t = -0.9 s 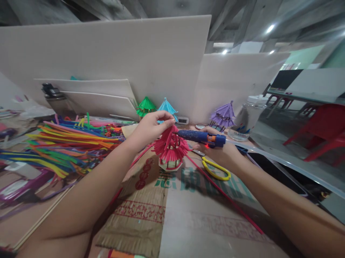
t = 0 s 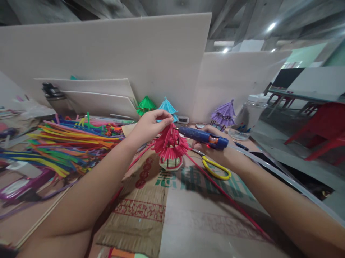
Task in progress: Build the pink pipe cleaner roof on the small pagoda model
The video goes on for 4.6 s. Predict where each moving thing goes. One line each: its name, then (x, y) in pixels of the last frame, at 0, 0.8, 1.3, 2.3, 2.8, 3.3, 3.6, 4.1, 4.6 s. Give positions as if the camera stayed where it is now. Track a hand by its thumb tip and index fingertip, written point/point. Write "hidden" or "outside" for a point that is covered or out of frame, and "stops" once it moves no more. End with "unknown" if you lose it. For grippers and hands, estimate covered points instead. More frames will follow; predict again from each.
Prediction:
blue hot glue gun: hidden (192, 145) (193, 144) (191, 124) (192, 130) (192, 129) (192, 129) (193, 129) (196, 129)

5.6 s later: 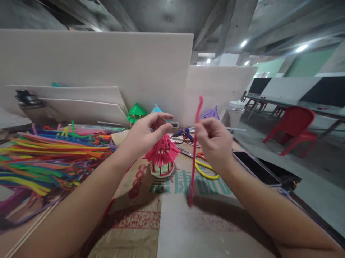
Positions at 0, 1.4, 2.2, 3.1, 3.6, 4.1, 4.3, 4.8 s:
long pink pipe cleaner: (195, 147) (241, 105) (265, 100) (278, 104) (264, 129) (271, 119) (268, 118) (263, 127)
left hand: (176, 127)/(175, 122) (199, 149)/(195, 135) (189, 147)/(179, 153) (181, 153)/(191, 150) (187, 136)/(186, 128) (184, 136)/(180, 144) (176, 132)/(171, 141) (174, 128)/(174, 125)
right hand: (194, 126)/(197, 133) (194, 131)/(180, 141) (235, 106)/(211, 116) (262, 99)/(238, 109) (210, 131)/(191, 130) (220, 121)/(201, 125) (230, 117)/(209, 120) (215, 125)/(201, 124)

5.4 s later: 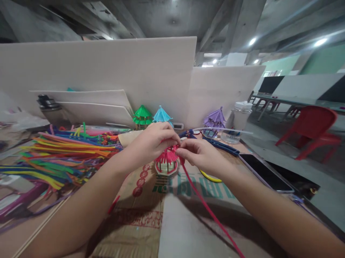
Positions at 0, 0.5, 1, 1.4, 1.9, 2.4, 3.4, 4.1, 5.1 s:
long pink pipe cleaner: (201, 197) (202, 186) (195, 190) (195, 192) (195, 193) (195, 194) (186, 191) (181, 191) (174, 195)
left hand: (176, 140)/(180, 144) (168, 127)/(167, 128) (171, 127)/(169, 129) (174, 129)/(171, 131) (174, 130)/(173, 132) (174, 130)/(173, 132) (170, 127)/(169, 129) (171, 129)/(169, 131) (171, 132)/(171, 130)
right hand: (175, 150)/(180, 158) (176, 142)/(180, 149) (176, 147)/(180, 154) (176, 147)/(179, 152) (177, 147)/(179, 153) (174, 147)/(177, 151) (171, 152)/(177, 160) (169, 151)/(175, 159) (177, 148)/(173, 151)

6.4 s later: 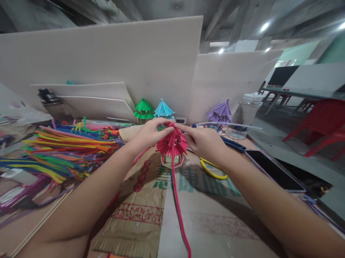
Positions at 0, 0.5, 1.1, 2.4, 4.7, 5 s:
pink-roofed pagoda model: (172, 145) (173, 145) (175, 146) (170, 145) (164, 148) (165, 148)
long pink pipe cleaner: (176, 191) (174, 191) (169, 191) (164, 191) (152, 194) (151, 194)
yellow and orange handled scissors: (208, 165) (208, 165) (208, 165) (208, 165) (219, 144) (214, 161)
left hand: (174, 128)/(175, 125) (175, 128)/(177, 127) (175, 126)/(174, 127) (171, 120)/(169, 123) (167, 117)/(165, 123) (167, 117)/(165, 124)
right hand: (185, 136)/(175, 124) (186, 137)/(175, 124) (188, 130)/(180, 126) (181, 144)/(173, 144) (215, 151)/(210, 145) (212, 176)/(204, 163)

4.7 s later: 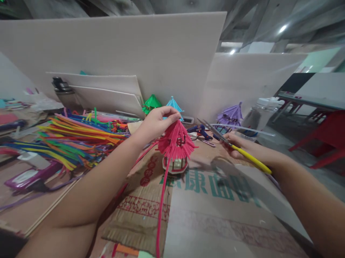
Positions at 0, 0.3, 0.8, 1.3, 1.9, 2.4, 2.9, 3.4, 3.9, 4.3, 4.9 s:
pink-roofed pagoda model: (176, 146) (177, 146) (180, 149) (181, 150) (181, 150) (182, 151) (182, 151) (179, 144) stops
long pink pipe cleaner: (163, 190) (162, 190) (174, 192) (175, 193) (175, 193) (174, 194) (177, 194) (165, 203) (165, 203) (173, 206) (184, 190)
yellow and orange handled scissors: (233, 147) (229, 164) (227, 161) (229, 161) (225, 163) (222, 162) (219, 163) (227, 145) (216, 154) stops
left hand: (182, 115)/(178, 121) (183, 115)/(179, 122) (185, 133)/(185, 125) (186, 141)/(188, 131) (187, 142)/(190, 131) (191, 136)/(193, 132) (190, 135)/(192, 131) (187, 126)/(188, 123) (185, 139)/(186, 126) (186, 131)/(186, 122) (184, 118)/(183, 122)
right hand: (227, 154)/(221, 147) (226, 179)/(215, 165) (223, 173)/(214, 164) (231, 173)/(215, 165) (225, 171)/(212, 168) (218, 173)/(208, 166) (212, 174)/(205, 165) (219, 149)/(216, 147) (211, 155)/(208, 146) (205, 169)/(198, 167) (202, 161)/(199, 161)

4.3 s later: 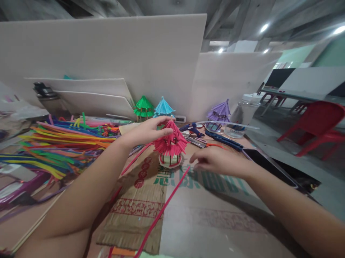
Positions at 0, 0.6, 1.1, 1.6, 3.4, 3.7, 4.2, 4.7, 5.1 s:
pink-roofed pagoda model: (170, 143) (170, 145) (170, 147) (169, 147) (153, 153) (153, 153) (153, 153) (156, 150) (164, 144)
blue hot glue gun: (191, 128) (191, 128) (191, 128) (192, 123) (218, 116) (227, 111) (230, 106) (211, 116) (175, 130)
long pink pipe cleaner: (167, 204) (178, 188) (180, 183) stops
left hand: (175, 131)/(176, 121) (172, 118)/(173, 122) (173, 120)/(173, 124) (175, 120)/(175, 124) (181, 133)/(180, 133) (168, 119)/(165, 120) (163, 112)/(166, 119) (163, 122)/(160, 126) (166, 118)/(167, 122)
right hand: (196, 165)/(190, 164) (194, 157)/(191, 158) (200, 136)/(201, 133) (190, 126)/(190, 127) (201, 122)/(202, 124) (206, 115)/(204, 115) (214, 108)/(212, 108) (202, 119)/(202, 120) (193, 139)/(191, 135)

